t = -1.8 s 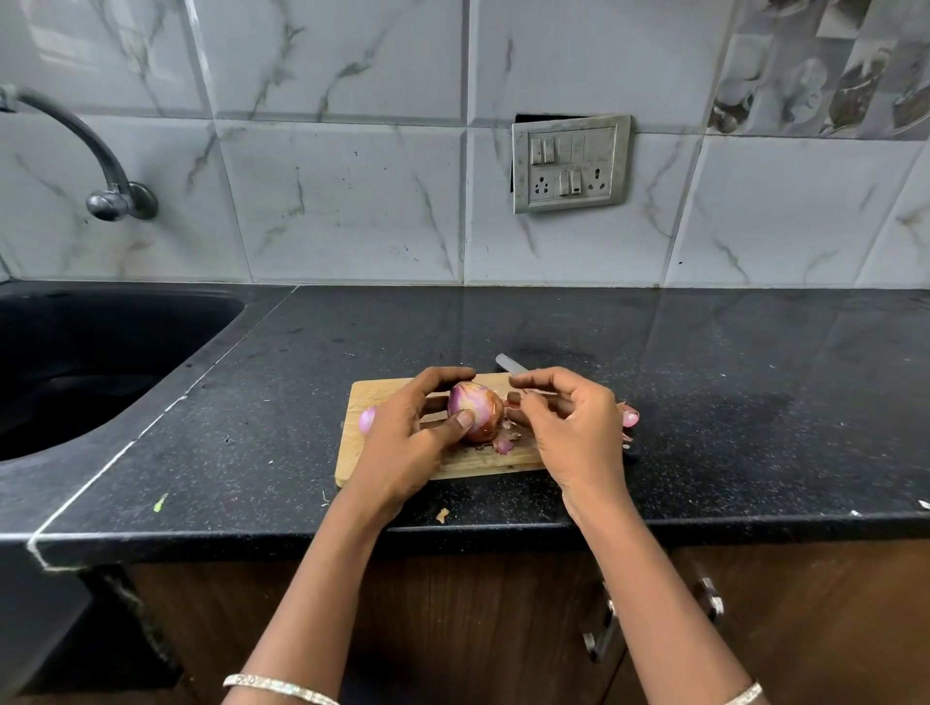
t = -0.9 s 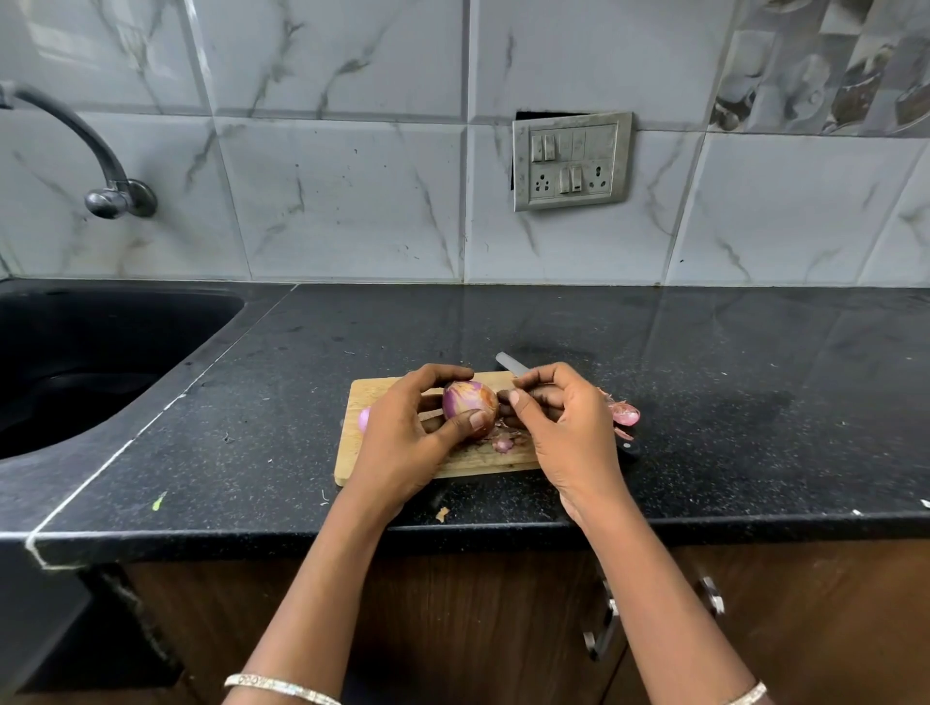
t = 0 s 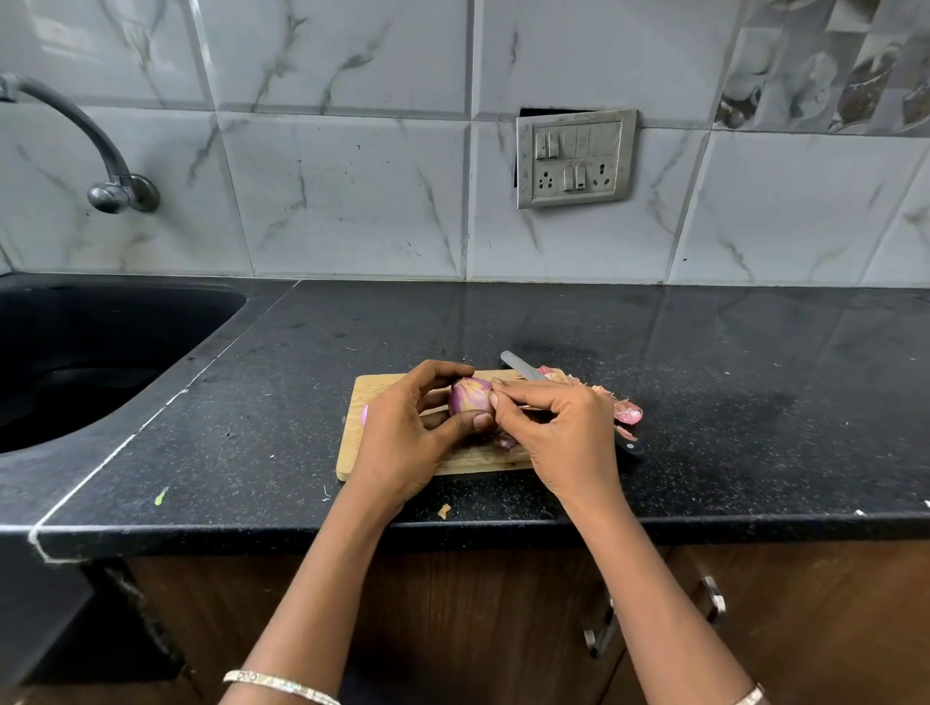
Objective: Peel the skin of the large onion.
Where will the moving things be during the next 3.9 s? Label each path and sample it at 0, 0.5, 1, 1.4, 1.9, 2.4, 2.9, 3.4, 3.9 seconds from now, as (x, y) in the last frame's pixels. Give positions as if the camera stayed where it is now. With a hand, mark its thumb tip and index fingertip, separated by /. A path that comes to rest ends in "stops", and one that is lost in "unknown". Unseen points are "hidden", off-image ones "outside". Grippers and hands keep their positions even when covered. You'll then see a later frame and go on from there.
right hand: (498, 394)/(496, 380) (503, 400)/(507, 400) (513, 391)/(516, 389) (515, 392)/(519, 367) (493, 398)/(489, 373) (495, 398)/(495, 374) (510, 396)/(499, 386) (514, 397)/(500, 374) (503, 393)/(496, 382)

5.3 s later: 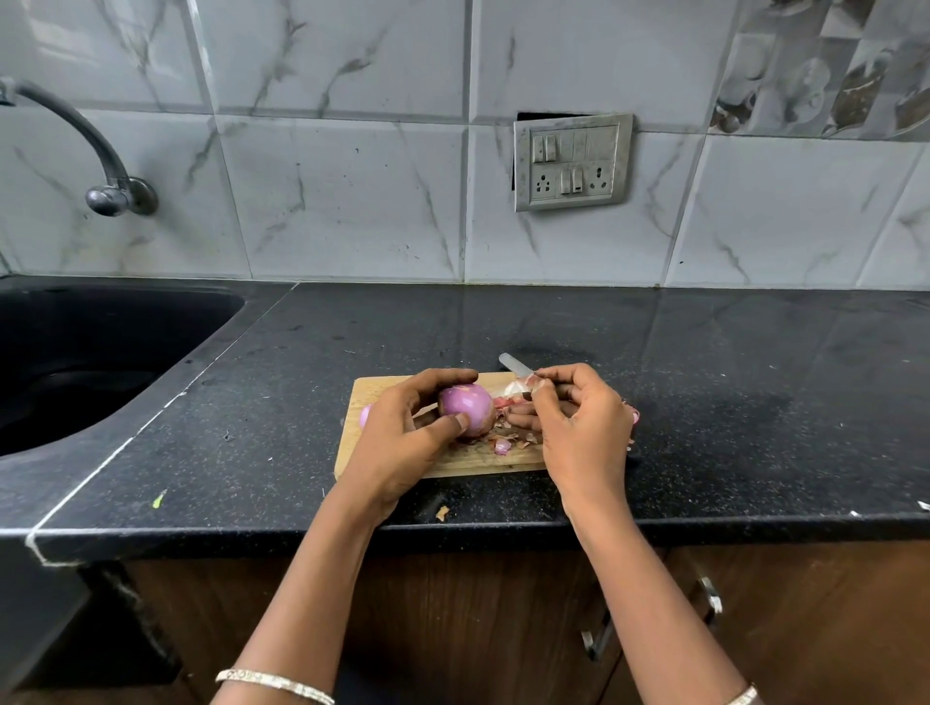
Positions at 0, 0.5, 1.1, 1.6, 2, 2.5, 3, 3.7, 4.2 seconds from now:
left hand: (464, 420)/(477, 378) (498, 413)/(463, 386) (471, 429)/(473, 374) (483, 409)/(469, 372) (478, 408)/(463, 371) (487, 420)/(461, 377) (485, 421)/(462, 380) (486, 427)/(454, 386) (482, 425)/(451, 387)
right hand: (540, 380)/(536, 380) (556, 379)/(548, 376) (566, 380)/(559, 373) (485, 407)/(490, 379) (481, 399)/(487, 393) (495, 401)/(490, 396) (508, 400)/(508, 409) (495, 392)/(495, 393) (507, 382)/(503, 381)

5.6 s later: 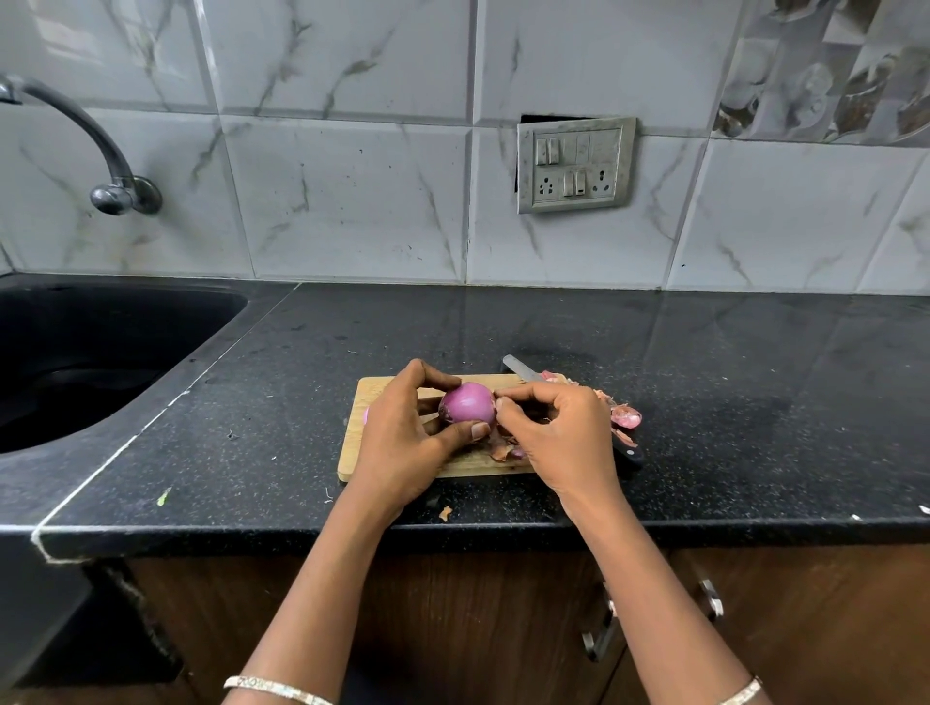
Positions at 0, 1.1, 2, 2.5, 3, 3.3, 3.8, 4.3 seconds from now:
left hand: (488, 429)/(453, 390) (488, 427)/(454, 389) (485, 434)/(453, 393) (487, 428)/(453, 389) (484, 432)/(454, 392) (483, 428)/(461, 383) (469, 390)/(458, 370) (453, 375)/(462, 377)
right hand: (503, 401)/(493, 394) (495, 401)/(493, 389) (503, 400)/(497, 401) (500, 399)/(497, 396) (512, 395)/(512, 399) (530, 398)/(526, 381) (513, 393)/(499, 375) (467, 426)/(475, 368)

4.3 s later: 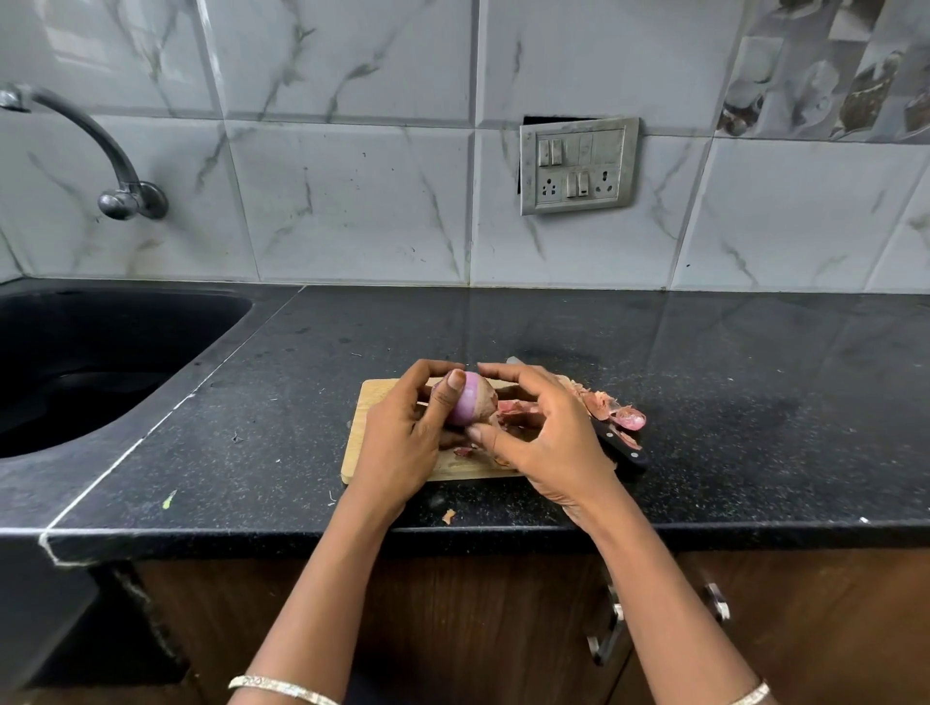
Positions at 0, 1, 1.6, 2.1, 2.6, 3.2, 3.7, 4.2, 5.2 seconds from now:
left hand: (456, 377)/(465, 379) (472, 390)/(475, 369) (476, 400)/(473, 382) (479, 404)/(463, 382) (481, 405)/(456, 381) (485, 410)/(449, 384) (486, 410)/(454, 382) (477, 408)/(465, 375) (468, 400)/(467, 363)
right hand: (469, 429)/(478, 370) (493, 396)/(497, 372) (497, 400)/(498, 375) (497, 395)/(498, 370) (499, 392)/(493, 373) (495, 399)/(490, 388) (497, 394)/(499, 392) (518, 384)/(518, 383) (484, 395)/(489, 371)

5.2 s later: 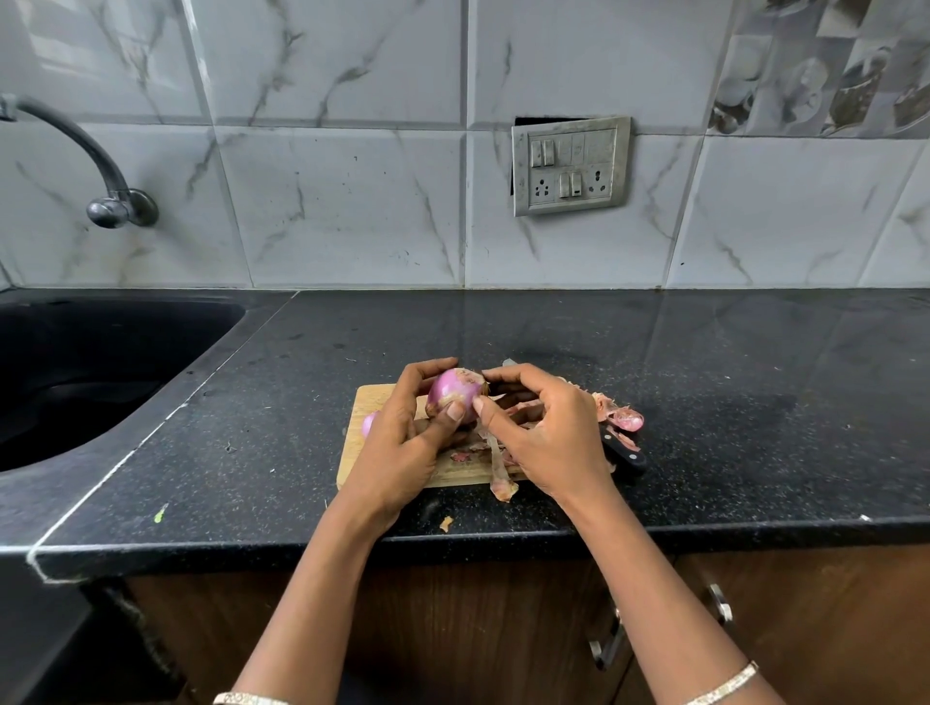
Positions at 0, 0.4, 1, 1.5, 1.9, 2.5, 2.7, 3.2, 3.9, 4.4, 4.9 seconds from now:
left hand: (464, 405)/(462, 367) (470, 414)/(457, 374) (480, 415)/(457, 375) (477, 411)/(451, 374) (476, 412)/(449, 372) (456, 394)/(470, 387) (448, 386)/(471, 386) (434, 375)/(447, 357) (470, 403)/(448, 371) (446, 379)/(450, 385) (449, 378)/(449, 386)
right hand: (480, 399)/(485, 375) (487, 402)/(485, 375) (488, 407)/(484, 385) (495, 397)/(492, 385) (497, 398)/(494, 396) (514, 392)/(513, 395) (526, 387)/(522, 388) (526, 386)/(522, 377) (494, 400)/(481, 389) (481, 389)/(486, 381) (489, 400)/(487, 398)

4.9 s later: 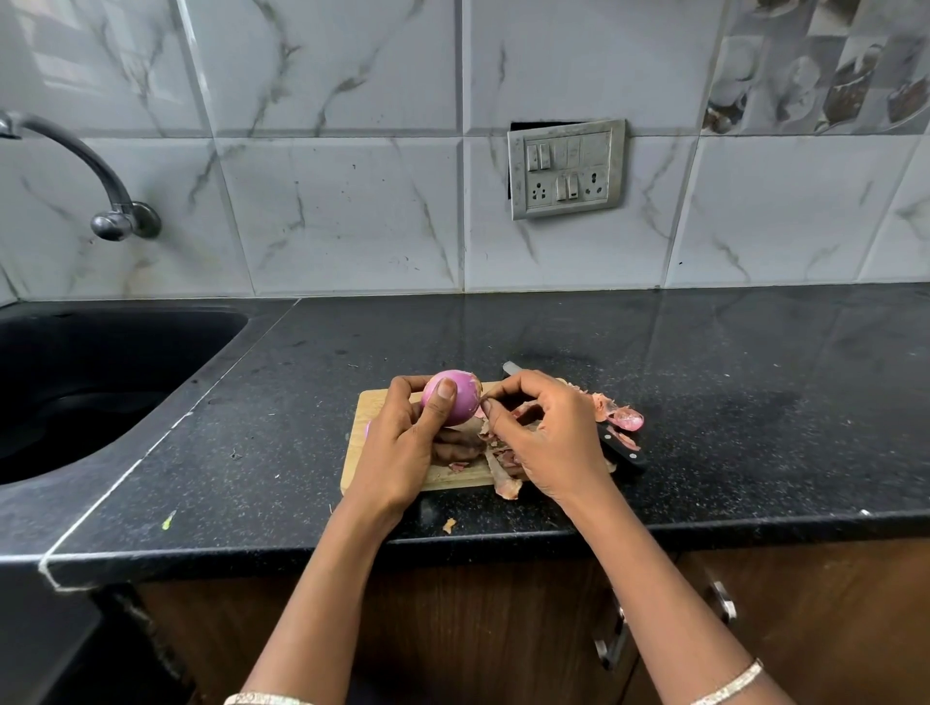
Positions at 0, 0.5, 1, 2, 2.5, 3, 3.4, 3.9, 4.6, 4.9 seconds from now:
large red onion: (452, 397) (450, 401) (450, 404) (454, 417) (448, 413) (461, 416) (456, 420) (454, 420) (474, 410) (476, 419)
left hand: (449, 382)/(449, 389) (467, 408)/(444, 379) (476, 434)/(457, 384) (482, 441)/(462, 383) (484, 438)/(460, 385) (486, 453)/(469, 396) (482, 457)/(462, 399) (479, 457)/(459, 397) (497, 417)/(481, 388) (493, 456)/(474, 391)
right hand: (489, 403)/(487, 401) (495, 393)/(492, 388) (491, 397)/(482, 378) (491, 407)/(482, 405) (480, 402)/(479, 397) (505, 386)/(507, 390) (508, 385)/(508, 386) (485, 398)/(484, 399) (511, 389)/(509, 390) (513, 386)/(511, 386)

